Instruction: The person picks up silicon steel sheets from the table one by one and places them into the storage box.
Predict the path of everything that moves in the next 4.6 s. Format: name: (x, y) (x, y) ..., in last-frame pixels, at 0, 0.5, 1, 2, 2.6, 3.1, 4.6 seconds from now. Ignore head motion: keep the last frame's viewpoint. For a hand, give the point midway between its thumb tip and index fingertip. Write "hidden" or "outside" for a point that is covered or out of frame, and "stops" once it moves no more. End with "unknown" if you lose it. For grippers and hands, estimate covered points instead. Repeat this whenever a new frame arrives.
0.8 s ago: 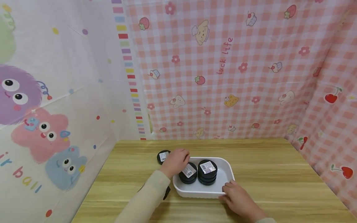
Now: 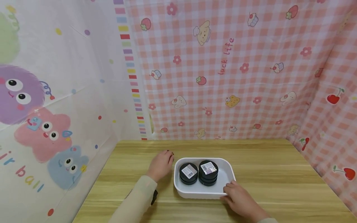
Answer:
left hand: (173, 155) (168, 158) (166, 159) (166, 156) (167, 156) (167, 155) (166, 158)

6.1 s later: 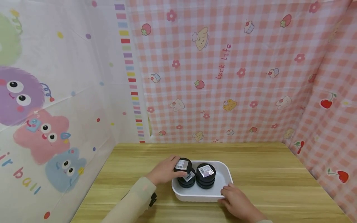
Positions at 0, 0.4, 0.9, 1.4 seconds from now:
left hand: (183, 162) (186, 164) (187, 167) (187, 168)

